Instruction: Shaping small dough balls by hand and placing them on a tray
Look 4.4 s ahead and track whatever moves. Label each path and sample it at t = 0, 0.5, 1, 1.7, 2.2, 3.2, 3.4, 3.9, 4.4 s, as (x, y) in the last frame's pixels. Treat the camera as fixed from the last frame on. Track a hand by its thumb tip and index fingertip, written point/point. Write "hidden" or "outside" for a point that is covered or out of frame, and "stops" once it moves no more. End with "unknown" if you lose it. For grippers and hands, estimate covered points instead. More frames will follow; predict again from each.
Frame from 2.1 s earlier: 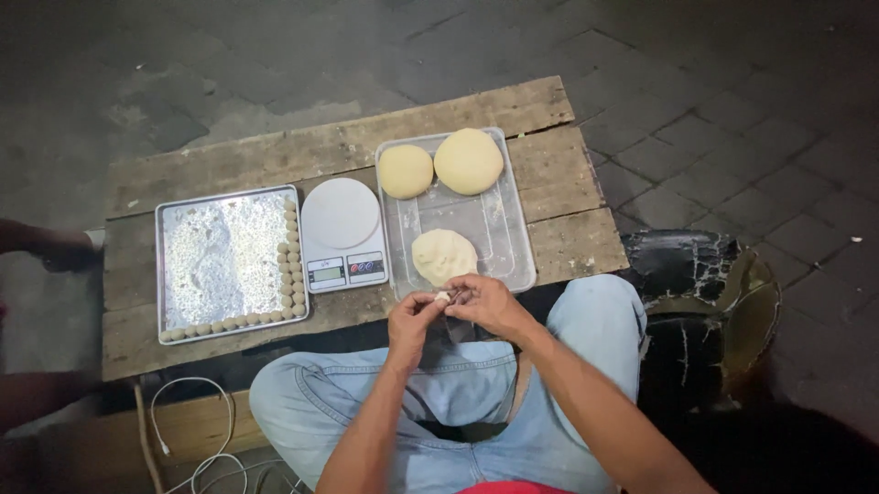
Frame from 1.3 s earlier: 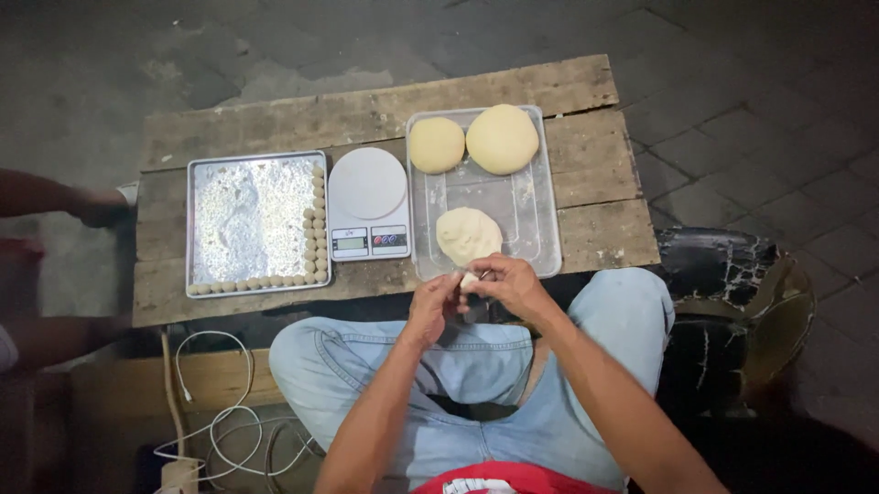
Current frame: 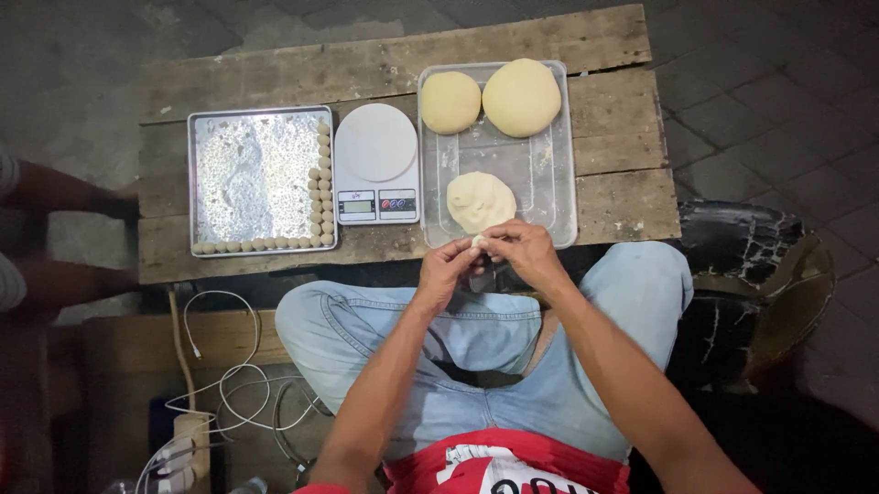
left hand: (477, 252)/(478, 241) (463, 243)/(466, 240) (473, 247)/(474, 240) (466, 240)/(474, 239) (469, 241)/(466, 227) (465, 241)/(462, 229) (463, 239)/(468, 236) (473, 243)/(470, 233) (465, 242)/(470, 243)

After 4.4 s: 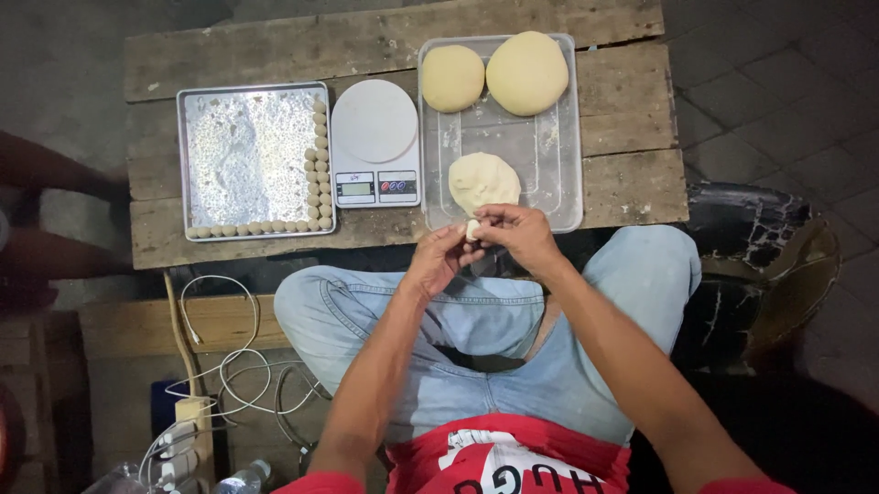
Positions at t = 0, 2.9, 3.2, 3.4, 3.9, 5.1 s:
small dough ball: (472, 229) (476, 270) hidden hidden hidden (487, 273)
left hand: (464, 227)/(470, 228) (477, 242)/(495, 238) (482, 246)/(502, 229) (478, 256)/(517, 212) (477, 302)/(474, 254) (485, 255)/(495, 254)

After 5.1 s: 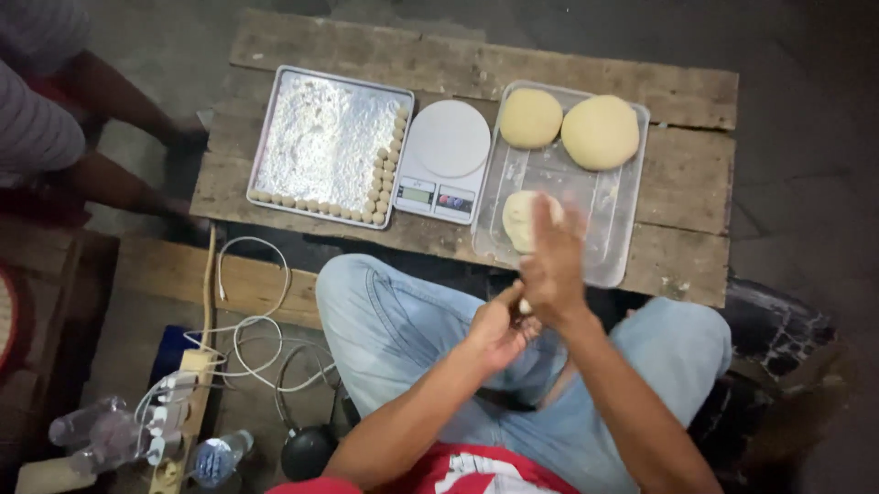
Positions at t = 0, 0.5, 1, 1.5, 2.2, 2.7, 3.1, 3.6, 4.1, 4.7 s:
small dough ball: (525, 306) (480, 252) (435, 198) (390, 144) stops
small dough ball: hidden hidden hidden hidden hidden hidden hidden (559, 253) (538, 273) (527, 246)
left hand: (521, 290)/(529, 292) (381, 148)/(373, 134) (384, 156)/(386, 131) (498, 245)/(496, 204) (550, 271)/(557, 233) (550, 272)/(556, 233) (550, 273)/(565, 241) (551, 274)/(563, 241) (549, 279)/(563, 237) (533, 256)/(528, 237)
right hand: (515, 263)/(535, 211) (598, 238)/(586, 238) (582, 240)/(573, 244) (553, 255)/(572, 237) (555, 255)/(562, 244) (557, 255)/(561, 250) (562, 254)/(572, 249) (560, 256)/(567, 251) (541, 275)/(549, 266) (560, 252)/(551, 227)

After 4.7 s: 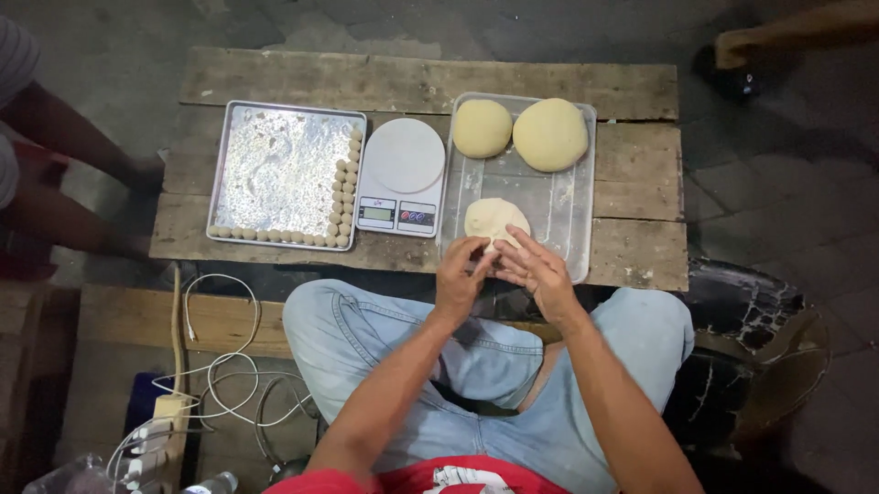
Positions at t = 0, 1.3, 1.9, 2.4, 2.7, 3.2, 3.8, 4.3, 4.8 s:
small dough ball: (490, 248) (411, 161) (411, 161) (411, 161) (411, 161) (411, 161) (409, 161) (408, 161) (454, 165)
left hand: (497, 258)/(490, 240) (523, 359)/(523, 332) (499, 402)/(546, 345) (517, 328)/(522, 311) (511, 279)/(505, 262) (514, 256)/(504, 244) (414, 168)/(409, 152) (413, 157)/(411, 152) (451, 169)/(445, 163)
right hand: (521, 251)/(512, 227) (512, 258)/(532, 247) (524, 263)/(531, 252) (524, 264)/(527, 250) (522, 252)/(534, 238) (528, 242)/(526, 231) (507, 263)/(524, 221) (476, 277)/(526, 220) (474, 259)/(519, 200)

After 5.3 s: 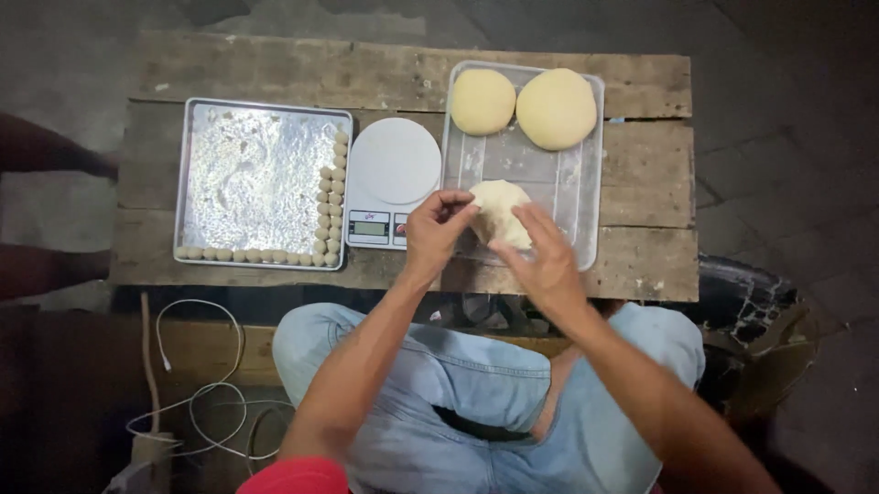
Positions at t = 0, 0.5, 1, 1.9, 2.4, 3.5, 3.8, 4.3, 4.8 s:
small dough ball: (477, 203) (500, 222) (488, 239) (466, 270) (458, 271) (469, 268) (467, 267) (472, 266) (480, 265)
left hand: (477, 213)/(469, 201) (498, 229)/(493, 216) (483, 212)/(482, 207) (461, 275)/(459, 265) (471, 280)/(460, 266) (472, 278)/(465, 266) (461, 271)/(457, 266) (468, 274)/(463, 260) (471, 267)/(476, 275)
right hand: (489, 257)/(513, 211) (507, 230)/(510, 218) (507, 223)/(515, 213) (475, 276)/(476, 264) (466, 277)/(467, 261) (477, 277)/(478, 257) (474, 278)/(477, 269) (480, 274)/(482, 260) (480, 277)/(487, 263)

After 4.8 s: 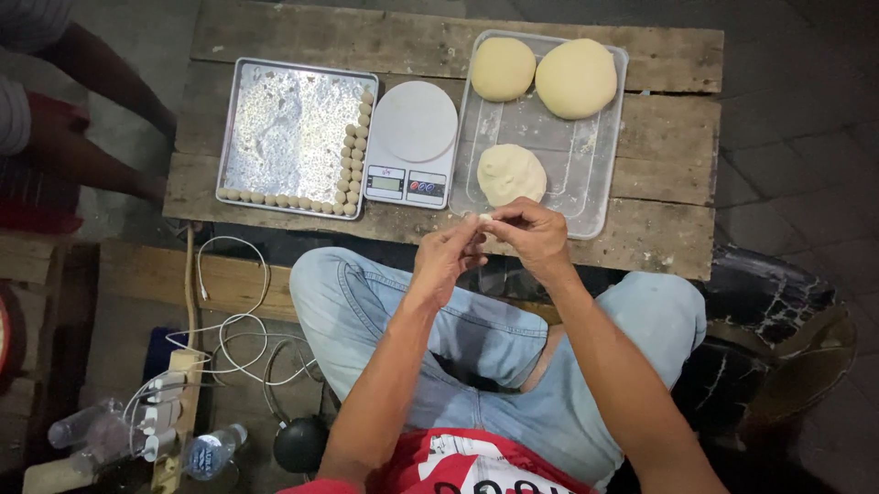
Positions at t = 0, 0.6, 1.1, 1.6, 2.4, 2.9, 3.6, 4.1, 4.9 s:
left hand: (475, 217)/(481, 229) (469, 234)/(480, 230) (509, 266)/(520, 242) (498, 250)/(545, 190) (524, 264)/(569, 163) (541, 148)/(556, 162) (528, 197)/(541, 194) (499, 154)/(522, 138) (512, 197)/(522, 196)
right hand: (484, 228)/(491, 215) (469, 255)/(474, 240) (508, 268)/(515, 276) (491, 258)/(521, 214) (535, 338)/(509, 6) (538, 167)/(552, 89) (506, 171)/(518, 111) (469, 207)/(473, 140) (495, 186)/(496, 129)

